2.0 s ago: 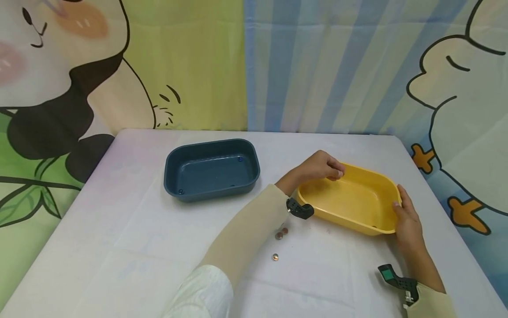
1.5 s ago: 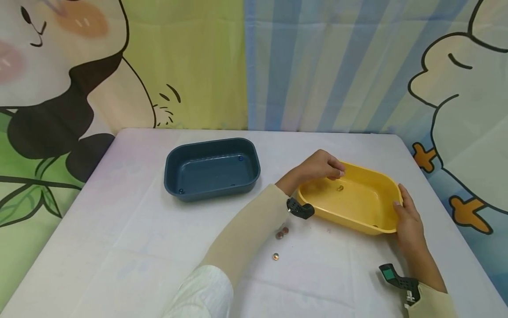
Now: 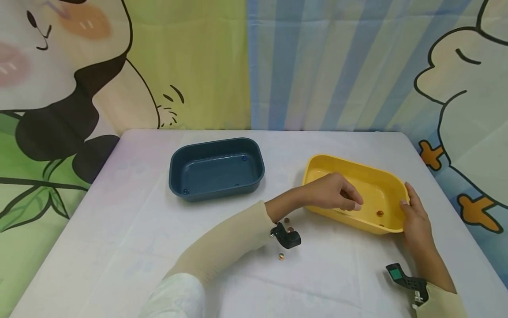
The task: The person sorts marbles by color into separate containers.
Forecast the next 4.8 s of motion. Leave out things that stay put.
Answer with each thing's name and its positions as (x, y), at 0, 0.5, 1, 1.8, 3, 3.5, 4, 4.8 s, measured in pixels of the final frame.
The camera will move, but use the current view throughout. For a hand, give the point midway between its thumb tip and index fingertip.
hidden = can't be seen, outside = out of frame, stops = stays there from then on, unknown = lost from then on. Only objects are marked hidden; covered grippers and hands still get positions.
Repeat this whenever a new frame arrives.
left hand: (358, 208) (339, 212) (318, 224) (292, 240) (286, 259) (283, 261) (285, 258) (286, 249)

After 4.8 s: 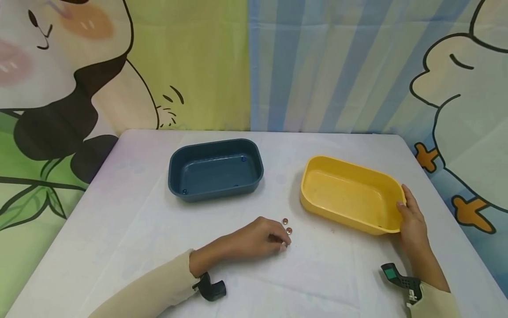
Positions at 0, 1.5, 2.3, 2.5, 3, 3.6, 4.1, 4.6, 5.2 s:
left hand: (285, 249) (298, 209) (310, 193) (315, 192) (326, 184) (331, 173) (335, 167) (334, 167) (339, 163)

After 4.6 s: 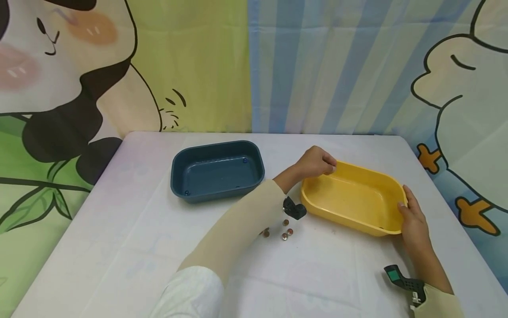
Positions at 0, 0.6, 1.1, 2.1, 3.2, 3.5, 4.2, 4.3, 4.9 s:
amber glass marble: hidden hidden (341, 183) (381, 224) stops
left hand: (335, 168) (340, 164) (338, 167) (334, 172) (304, 201) (297, 207) (280, 226) (276, 227) (258, 225)

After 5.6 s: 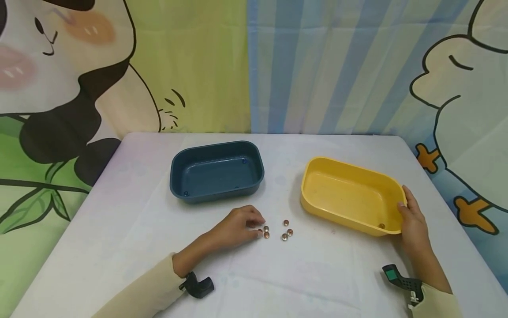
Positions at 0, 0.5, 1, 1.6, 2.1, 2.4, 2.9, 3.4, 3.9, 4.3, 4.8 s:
amber glass marble: (260, 231) hidden hidden hidden (271, 213) (278, 208) (291, 200) (307, 187) (315, 179) hidden hidden
left hand: (261, 231) (261, 233) (260, 227) (261, 223) (269, 215) (277, 210) (289, 201) (306, 189) (314, 180) (327, 169) (334, 165)

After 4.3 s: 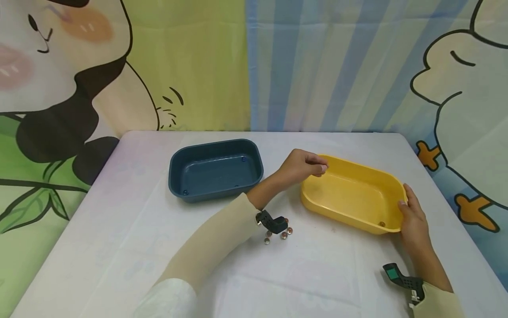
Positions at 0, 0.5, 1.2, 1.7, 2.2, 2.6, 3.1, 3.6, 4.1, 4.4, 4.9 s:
amber glass marble: hidden hidden hidden (366, 187) (376, 204) (375, 222) stops
left hand: (326, 168) (334, 163) (340, 169) (339, 166) (346, 171) (348, 192) (326, 217) (291, 231) (269, 238) (269, 240) (272, 248)

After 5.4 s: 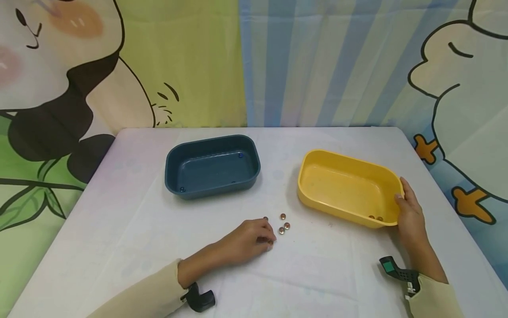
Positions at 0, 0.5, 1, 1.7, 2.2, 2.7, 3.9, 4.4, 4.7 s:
amber glass marble: (271, 239) (272, 233) (277, 207) (289, 177) hidden hidden hidden hidden (345, 179)
left hand: (271, 246) (271, 234) (276, 208) (290, 178) (304, 169) (307, 162) (334, 157) stops

